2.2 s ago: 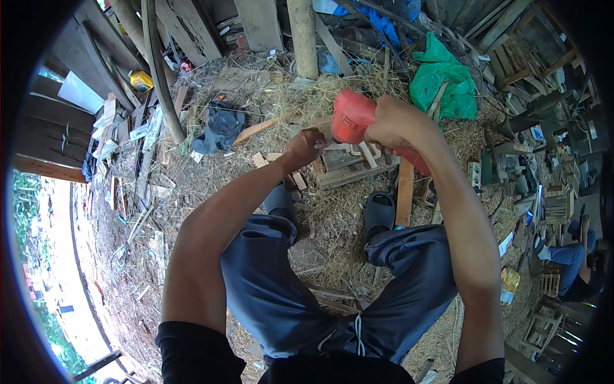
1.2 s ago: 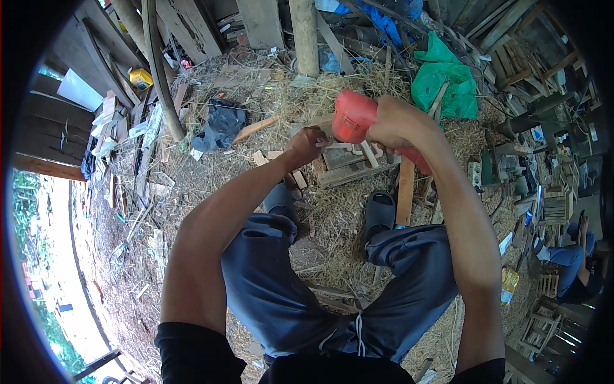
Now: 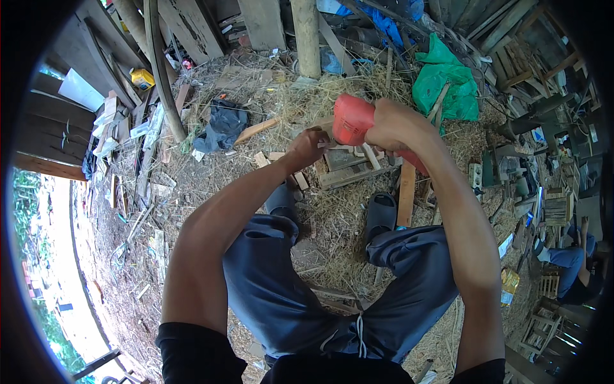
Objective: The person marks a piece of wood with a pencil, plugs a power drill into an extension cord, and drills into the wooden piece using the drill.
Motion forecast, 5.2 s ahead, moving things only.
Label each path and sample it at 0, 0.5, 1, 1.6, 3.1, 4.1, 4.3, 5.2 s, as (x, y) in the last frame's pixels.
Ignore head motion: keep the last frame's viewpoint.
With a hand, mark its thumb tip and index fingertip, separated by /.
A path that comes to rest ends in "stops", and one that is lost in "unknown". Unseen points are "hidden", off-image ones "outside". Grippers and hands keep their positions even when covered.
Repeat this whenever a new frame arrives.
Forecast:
right hand: (380, 138)/(381, 134) (379, 141)/(377, 131) (382, 138)/(381, 127) (389, 137)/(388, 123) unknown

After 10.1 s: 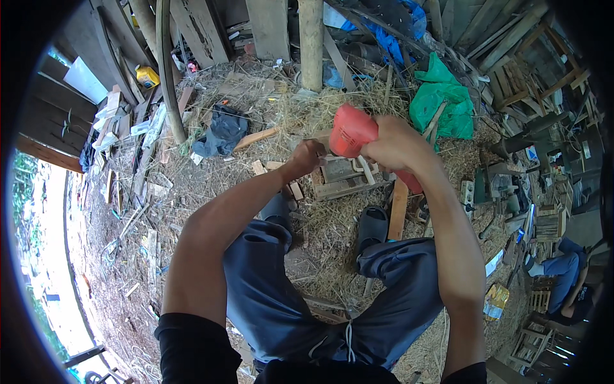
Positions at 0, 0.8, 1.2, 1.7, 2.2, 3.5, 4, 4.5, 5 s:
red power drill: (358, 132) (356, 132) (356, 132) (356, 132) (355, 132) (351, 129) (349, 130) (348, 130) (344, 127)

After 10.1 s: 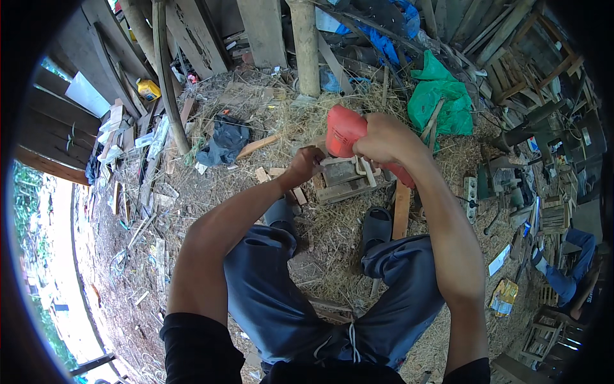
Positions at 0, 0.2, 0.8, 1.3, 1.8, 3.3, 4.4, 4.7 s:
red power drill: (350, 132) (348, 132) (347, 134) (338, 131) (343, 130) (341, 132) (337, 138) (337, 136)

